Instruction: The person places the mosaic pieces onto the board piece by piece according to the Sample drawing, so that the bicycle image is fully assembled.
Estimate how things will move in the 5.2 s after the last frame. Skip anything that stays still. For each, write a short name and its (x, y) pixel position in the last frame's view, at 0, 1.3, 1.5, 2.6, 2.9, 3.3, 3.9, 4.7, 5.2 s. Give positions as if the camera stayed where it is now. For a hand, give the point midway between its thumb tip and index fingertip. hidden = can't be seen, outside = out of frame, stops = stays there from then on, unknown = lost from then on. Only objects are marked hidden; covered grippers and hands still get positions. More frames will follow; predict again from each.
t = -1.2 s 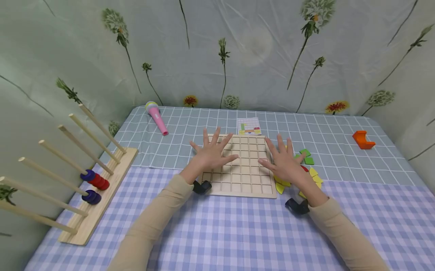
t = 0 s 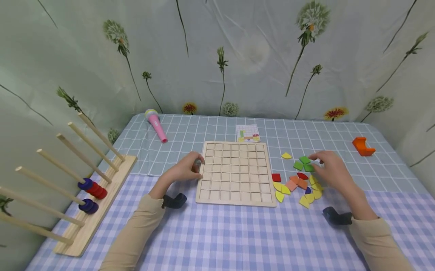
wooden grid board: (236, 172) (238, 173) (238, 173) (245, 175) stops
green square tile: (309, 168) (312, 166) (311, 165) (257, 168) (246, 165) (232, 162) (228, 160) stops
left hand: (200, 170) (202, 172) (204, 172) (210, 173) (211, 174) (211, 172) stops
right hand: (310, 163) (313, 168) (312, 168) (257, 169) (246, 166) (231, 162) (225, 160) (254, 157) (277, 158)

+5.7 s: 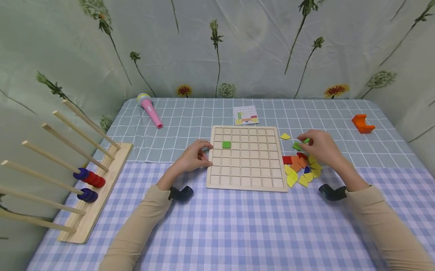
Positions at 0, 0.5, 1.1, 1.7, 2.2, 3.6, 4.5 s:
green square tile: (298, 147) (298, 146) (296, 145) (278, 144) (258, 146) (227, 152) (226, 153)
right hand: (298, 142) (302, 145) (294, 146) (278, 146) (257, 147) (226, 154) (233, 147)

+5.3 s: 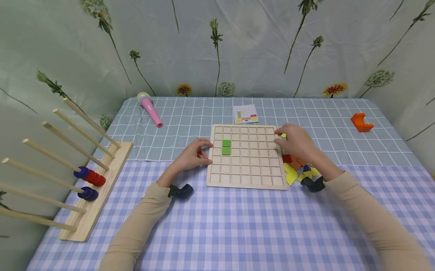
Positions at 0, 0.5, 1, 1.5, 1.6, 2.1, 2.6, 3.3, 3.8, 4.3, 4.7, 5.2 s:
green square tile: (304, 137) (304, 137) (303, 137) (300, 137) (299, 138) (286, 140) (271, 147) (249, 154) (232, 159) (225, 159) stops
right hand: (275, 137) (296, 136) (305, 137) (301, 139) (299, 139) (287, 142) (271, 148) (247, 155) (232, 161) (224, 162) (226, 159) (259, 144)

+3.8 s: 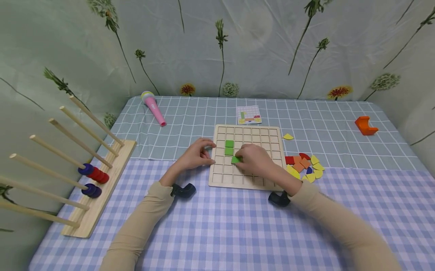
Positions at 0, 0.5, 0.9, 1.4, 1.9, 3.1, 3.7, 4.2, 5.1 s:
yellow quarter-circle tile: (288, 137) (288, 137) (288, 137) (288, 137) (288, 138) (286, 138) (287, 137) (287, 137) (256, 142)
right hand: (235, 162) (227, 162) (229, 159) (262, 145) (287, 139) (284, 139) (286, 138) (285, 139) (253, 144)

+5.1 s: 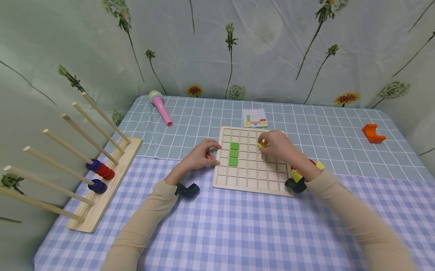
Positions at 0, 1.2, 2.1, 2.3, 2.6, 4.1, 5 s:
yellow quarter-circle tile: (262, 145) (243, 147) stops
yellow quarter-circle tile: (295, 173) (295, 173) (295, 173) (295, 173) (295, 173) (297, 173) (259, 171)
right hand: (259, 147) (239, 147) (253, 144) (263, 147) (276, 157) (297, 176) (256, 173)

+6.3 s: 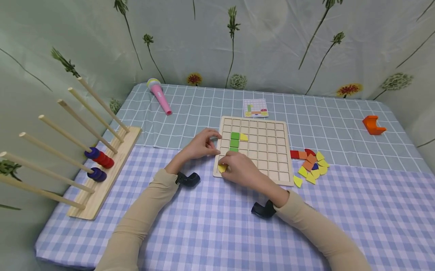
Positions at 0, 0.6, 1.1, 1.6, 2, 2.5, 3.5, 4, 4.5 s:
yellow quarter-circle tile: (303, 172) (303, 172) (303, 172) (303, 172) (303, 172) (303, 172) (300, 169) (287, 161) (265, 157)
right hand: (220, 170) (222, 169) (235, 169) (265, 170) (290, 170) (303, 174) (300, 171) (285, 162) (263, 158)

